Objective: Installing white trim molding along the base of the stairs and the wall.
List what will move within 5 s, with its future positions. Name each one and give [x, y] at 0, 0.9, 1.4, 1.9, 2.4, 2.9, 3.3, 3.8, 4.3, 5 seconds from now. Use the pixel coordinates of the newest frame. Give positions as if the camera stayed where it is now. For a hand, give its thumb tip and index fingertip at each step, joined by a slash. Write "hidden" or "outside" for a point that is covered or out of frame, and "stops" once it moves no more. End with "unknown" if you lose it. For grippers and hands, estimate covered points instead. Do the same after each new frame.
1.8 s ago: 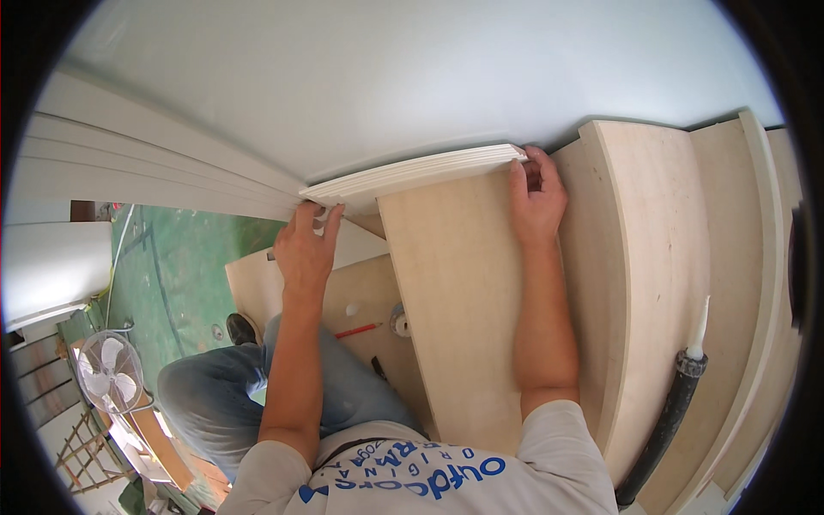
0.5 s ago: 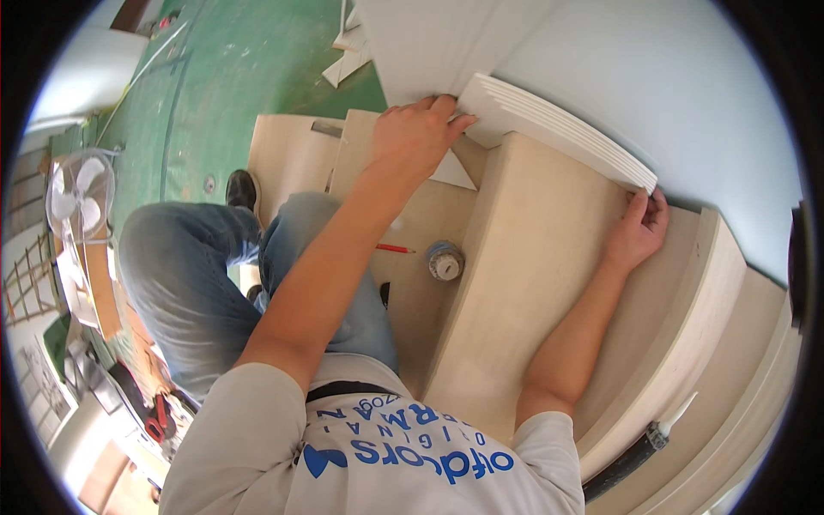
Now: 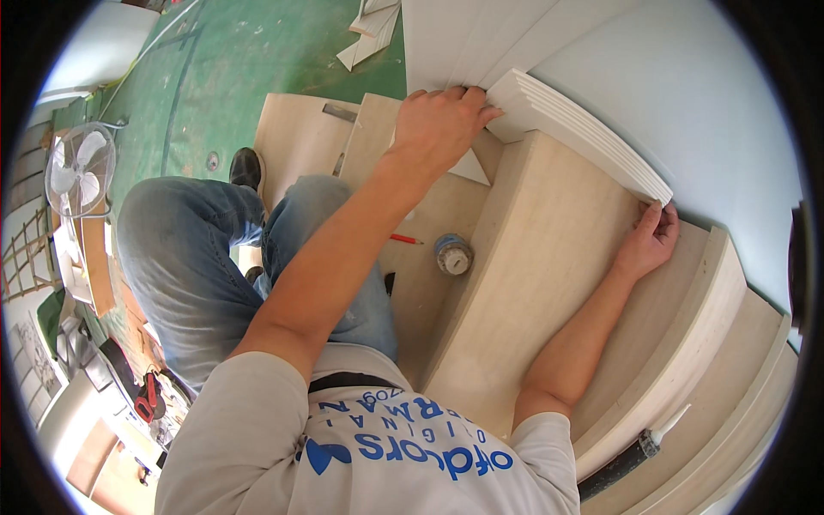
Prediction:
left hand: [496, 112]/[466, 110] [490, 112]/[457, 99] [522, 104]/[466, 83] [508, 69]/[462, 72] [504, 69]/[457, 78] [505, 67]/[462, 73] [497, 63]/[449, 67] [490, 61]/[448, 65] [502, 67]/[456, 69] [506, 68]/[453, 72]
right hand: [657, 203]/[663, 199] [649, 199]/[655, 198] [648, 200]/[657, 196] [645, 192]/[652, 194] [633, 194]/[646, 201] [629, 189]/[647, 197] [618, 180]/[648, 191] [615, 179]/[646, 190] [619, 183]/[649, 193] [617, 187]/[648, 193]

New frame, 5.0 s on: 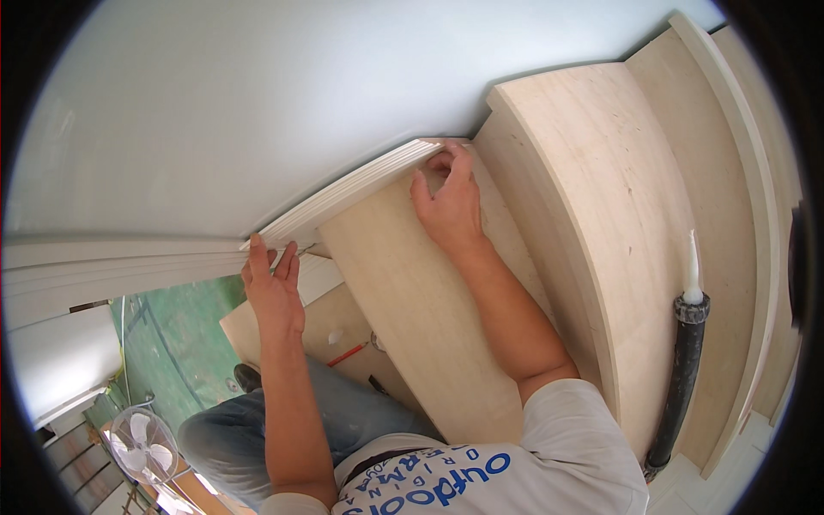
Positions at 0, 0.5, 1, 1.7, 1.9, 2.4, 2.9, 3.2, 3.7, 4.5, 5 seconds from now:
left hand: [253, 236]/[260, 245] [263, 235]/[270, 244] [283, 229]/[278, 246] [273, 245]/[269, 264] [268, 246]/[270, 267] [274, 247]/[275, 268] [274, 246]/[275, 268] [274, 249]/[274, 270] [275, 241]/[271, 265] [262, 238]/[266, 255] [265, 235]/[266, 256]
right hand: [417, 178]/[447, 143] [423, 173]/[450, 141] [428, 168]/[459, 139] [424, 173]/[457, 147] [425, 171]/[457, 147] [427, 169]/[460, 145] [425, 168]/[460, 144] [424, 170]/[457, 145] [423, 163]/[455, 140] [386, 198]/[406, 202] [392, 194]/[410, 202]

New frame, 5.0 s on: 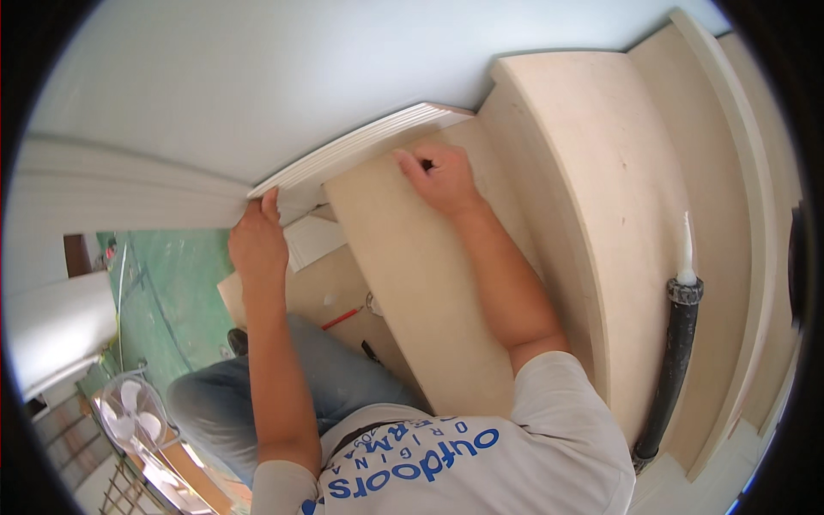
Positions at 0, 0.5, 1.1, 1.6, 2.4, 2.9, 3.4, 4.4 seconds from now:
long white notched trim molding: [350, 151] [339, 159] [324, 166] stops
left hand: [272, 191]/[271, 213] [279, 185]/[262, 215] [174, 360]/[167, 353] [164, 346]/[163, 338] [304, 231]/[288, 210] [297, 232]/[301, 229] [340, 304]/[351, 287] [339, 293]/[344, 271]
right hand: [397, 159]/[414, 169] [409, 144]/[429, 162] [408, 133]/[428, 140] [407, 131]/[431, 138] [421, 141]/[443, 154] [419, 143]/[442, 157] [420, 145]/[442, 158] [418, 152]/[435, 164]

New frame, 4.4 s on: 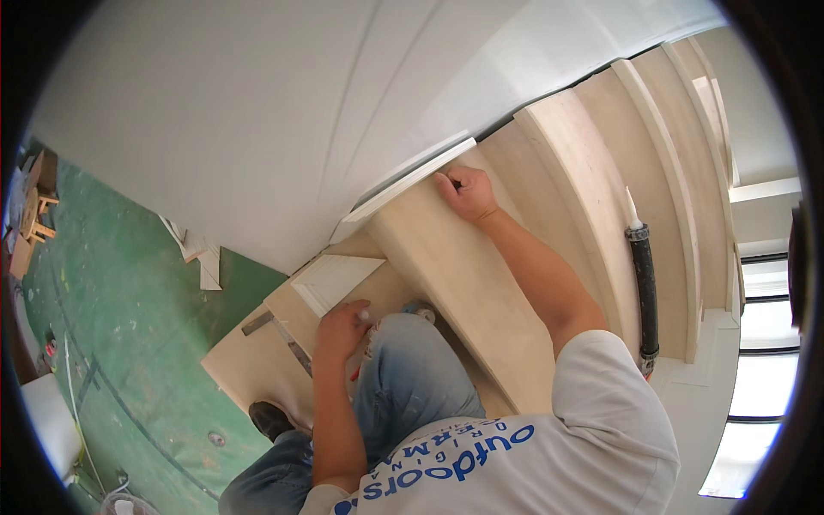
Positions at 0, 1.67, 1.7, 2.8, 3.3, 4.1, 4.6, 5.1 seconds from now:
short white angled trim molding: [332, 279] [332, 279] [332, 279] [333, 288] [327, 268] [326, 255] stops
left hand: [368, 326]/[367, 304] [320, 255]/[264, 241] [318, 258]/[265, 244] [323, 310]/[290, 287] [308, 276]/[291, 270] [302, 265]/[277, 268] stops
right hand: [438, 178]/[450, 187] [445, 174]/[458, 186] [445, 173]/[458, 185] [438, 170]/[442, 168] [441, 166]/[442, 163] [444, 163]/[445, 166] [441, 163]/[444, 169] [427, 217]/[417, 223]

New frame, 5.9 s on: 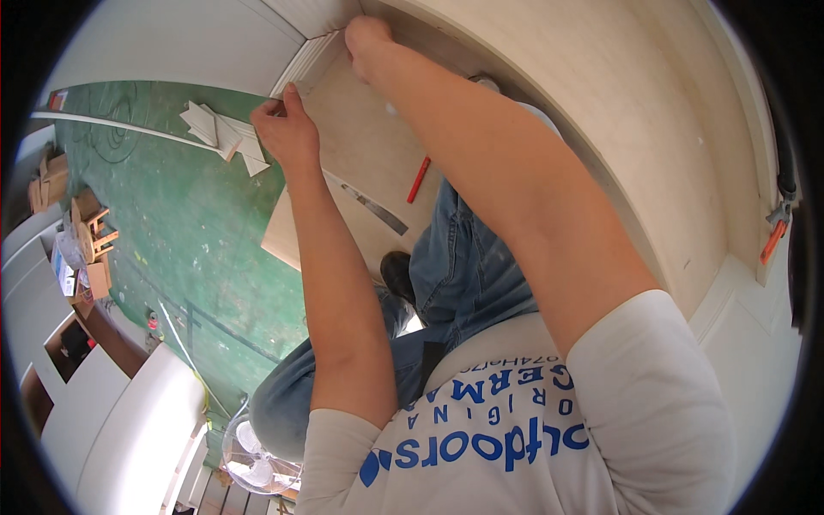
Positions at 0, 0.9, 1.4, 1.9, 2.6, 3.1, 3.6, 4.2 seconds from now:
short white angled trim molding: [308, 66] [290, 81] [305, 63] [295, 72] [296, 71] [289, 74] stops
left hand: [292, 84]/[275, 103] [273, 106]/[268, 120] [293, 79]/[282, 92] [275, 100]/[272, 103] [278, 95]/[275, 101] [275, 96]/[266, 107] [279, 92]/[267, 107] [271, 95]/[270, 105]
right hand: [360, 66]/[359, 60] [321, 59]/[339, 51] [331, 47]/[348, 35] [322, 45]/[340, 42] [322, 41]/[340, 41] [314, 46]/[334, 45] [305, 60]/[330, 54] [312, 58]/[341, 31]

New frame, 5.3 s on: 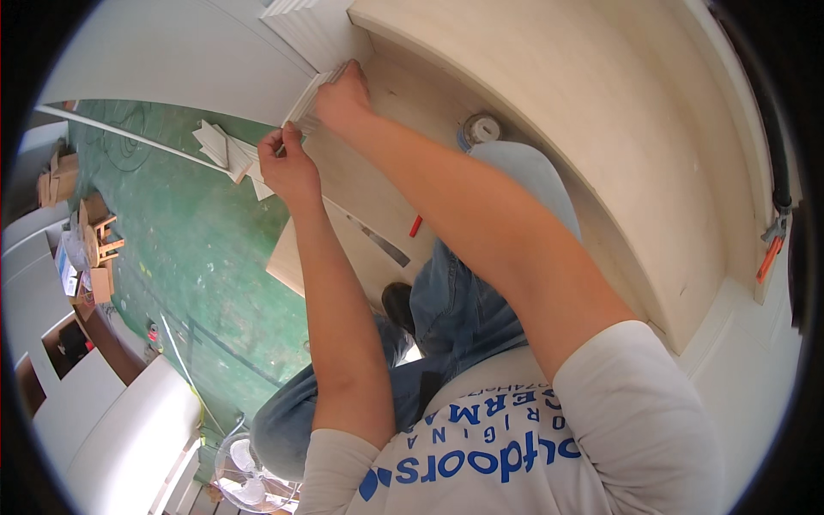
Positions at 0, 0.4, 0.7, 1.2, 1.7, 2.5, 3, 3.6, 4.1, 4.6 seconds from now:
long white notched trim molding: [319, 21] [319, 21] [319, 21] [319, 21] [319, 21] [319, 21] [319, 21] outside stops
short white angled trim molding: [306, 103] [298, 112] [290, 121] hidden hidden [294, 116] [302, 95] [314, 85] stops
left hand: [288, 124]/[286, 134] [291, 124]/[288, 135] [282, 122]/[280, 134] [282, 121]/[274, 133] [287, 123]/[274, 133] [257, 117]/[228, 126] [314, 77]/[224, 117] [330, 63]/[238, 116] stops
right hand: [327, 88]/[355, 62] [315, 86]/[347, 52] [305, 84]/[338, 37] [294, 91]/[328, 35] [294, 100]/[327, 46] [308, 65]/[348, 23] outside outside stops

